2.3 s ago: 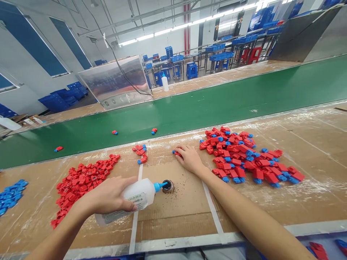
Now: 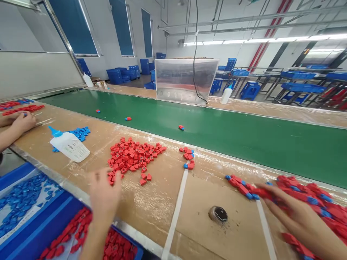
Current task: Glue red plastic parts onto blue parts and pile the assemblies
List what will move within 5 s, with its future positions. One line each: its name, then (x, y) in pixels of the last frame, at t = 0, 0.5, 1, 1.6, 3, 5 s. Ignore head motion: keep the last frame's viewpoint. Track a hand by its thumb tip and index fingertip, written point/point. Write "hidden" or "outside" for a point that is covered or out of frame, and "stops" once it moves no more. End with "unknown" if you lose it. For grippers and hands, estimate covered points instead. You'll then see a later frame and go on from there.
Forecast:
red and blue plastic piece: hidden (286, 249) (253, 221) (240, 217) (226, 233) hidden
small red plastic part: hidden (147, 188) (205, 215) (217, 229) (216, 232) hidden
red and blue plastic piece: (181, 128) (181, 128) (181, 128) (181, 128) (181, 128) (229, 137)
left hand: (120, 169)/(110, 168) (153, 187)/(151, 186) (207, 220)/(207, 205) (220, 238)/(218, 221) (219, 241)/(222, 231) (161, 184)/(160, 183)

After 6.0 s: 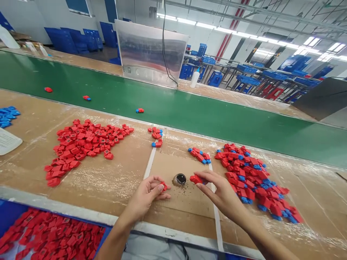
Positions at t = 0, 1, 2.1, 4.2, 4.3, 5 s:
red and blue plastic piece: (196, 179) (190, 180) (177, 196) hidden hidden hidden
small red plastic part: (164, 186) (169, 190) (171, 198) hidden hidden hidden
red and blue plastic piece: (140, 110) (140, 110) (140, 110) (167, 117) (168, 120) (194, 175)
small red plastic part: hidden hidden hidden hidden (125, 178) (165, 188)
left hand: (166, 184)/(165, 184) (173, 198)/(173, 190) (172, 203)/(177, 198) unknown
right hand: (198, 182)/(194, 175) (191, 184)/(187, 179) (180, 200)/(174, 197) (170, 120)/(174, 119) (175, 121)/(178, 120) (199, 181)/(195, 178)

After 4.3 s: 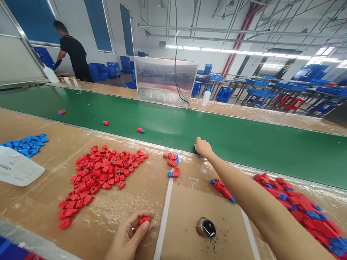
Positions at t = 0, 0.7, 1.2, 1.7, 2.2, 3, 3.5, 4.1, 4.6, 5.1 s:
red and blue plastic piece: (190, 148) (235, 229) (225, 232) (224, 227) (213, 259) outside (316, 184) hidden hidden hidden
small red plastic part: (145, 221) (194, 241) (195, 250) (199, 258) outside outside (309, 181) hidden hidden hidden
red and blue plastic piece: hidden hidden hidden hidden hidden (238, 191) (238, 191) (235, 187) (244, 192) (241, 234)
small red plastic part: hidden hidden hidden hidden hidden hidden hidden (123, 174) (143, 206) (184, 247)
left hand: (149, 220)/(152, 215) (202, 244)/(203, 236) (203, 259)/(202, 247) outside/(204, 257) outside outside unknown
right hand: (193, 143)/(196, 142) (242, 239)/(233, 231) (231, 241)/(222, 231) (230, 238)/(222, 225) outside/(211, 259) outside (307, 184)/(302, 180) (235, 187)/(235, 189) (242, 193)/(241, 187) (242, 236)/(233, 227)

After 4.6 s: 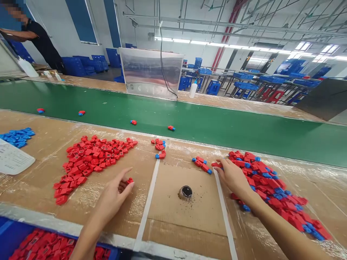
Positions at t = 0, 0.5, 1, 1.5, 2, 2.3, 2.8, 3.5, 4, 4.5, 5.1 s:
red and blue plastic piece: (216, 165) (207, 191) (198, 191) (195, 192) (191, 194) (187, 208) (183, 216) (243, 166) hidden hidden hidden
small red plastic part: (130, 181) (163, 205) (174, 205) (176, 206) (180, 212) (180, 213) (179, 217) (235, 166) hidden hidden hidden
red and blue plastic piece: (161, 155) (161, 155) (161, 155) (161, 155) (161, 155) (161, 155) (161, 155) (161, 155) (157, 156) (141, 160) (161, 155)
red and blue plastic piece: (171, 128) (171, 128) (171, 128) (171, 128) (171, 128) (171, 128) (171, 128) (171, 128) (171, 128) (206, 122) (235, 161)
left hand: (134, 182)/(133, 175) (166, 196)/(168, 197) (178, 205)/(178, 208) (182, 213)/(181, 208) (185, 219)/(186, 212) (184, 221)/(187, 212) (182, 225)/(187, 224) (162, 169)/(160, 160) (156, 158)/(155, 159) (141, 162)/(140, 163) (148, 151)/(147, 151)
right hand: (216, 167)/(215, 163) (208, 193)/(203, 189) (199, 194)/(195, 188) (197, 194)/(190, 190) (195, 197)/(187, 190) (190, 213)/(182, 203) (187, 219)/(178, 213) (244, 170)/(239, 165) (229, 137)/(227, 134) (209, 136)/(212, 136) (226, 172)/(223, 171)

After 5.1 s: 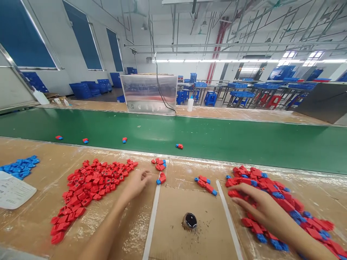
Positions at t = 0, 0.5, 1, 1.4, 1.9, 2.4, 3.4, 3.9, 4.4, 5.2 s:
red and blue plastic piece: (235, 194) (255, 233) (210, 224) (203, 223) (201, 222) (198, 243) (234, 206) hidden hidden hidden
small red plastic part: hidden (142, 165) (171, 225) (179, 238) (188, 246) (189, 249) (221, 205) hidden hidden hidden
red and blue plastic piece: (179, 146) (179, 146) (179, 146) (179, 146) (179, 146) (179, 146) (179, 146) (179, 146) (213, 146) (208, 225)
small red plastic part: hidden hidden hidden hidden hidden hidden hidden hidden (124, 201) (175, 228)
left hand: (150, 173)/(149, 173) (150, 165)/(147, 164) (175, 228)/(169, 224) (183, 246)/(183, 231) (194, 259)/(190, 247) outside/(192, 248) (154, 231)/(155, 206) unknown
right hand: (233, 196)/(229, 193) (247, 233)/(240, 226) (212, 226)/(205, 215) (204, 223)/(200, 218) (204, 224)/(200, 217) (197, 251)/(192, 241) (232, 205)/(226, 198) (266, 160)/(266, 160) (218, 148)/(222, 148) (211, 224)/(205, 215)

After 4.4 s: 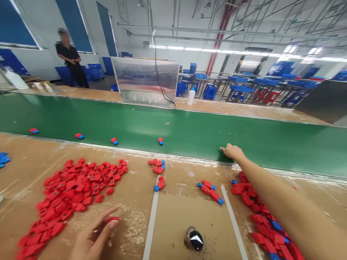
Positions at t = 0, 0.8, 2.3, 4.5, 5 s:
red and blue plastic piece: (223, 150) outside outside hidden hidden
small red plastic part: (113, 220) (178, 258) outside hidden hidden
red and blue plastic piece: (160, 141) (160, 141) (160, 141) (212, 159) outside
small red plastic part: hidden hidden hidden (112, 232) (146, 248)
left hand: (118, 223)/(116, 213) outside/(186, 253) outside (119, 232)/(121, 224) (157, 257)/(165, 243)
right hand: (221, 149)/(225, 148) (225, 254)/(215, 241) outside (213, 155)/(211, 151) (236, 223)/(227, 211)

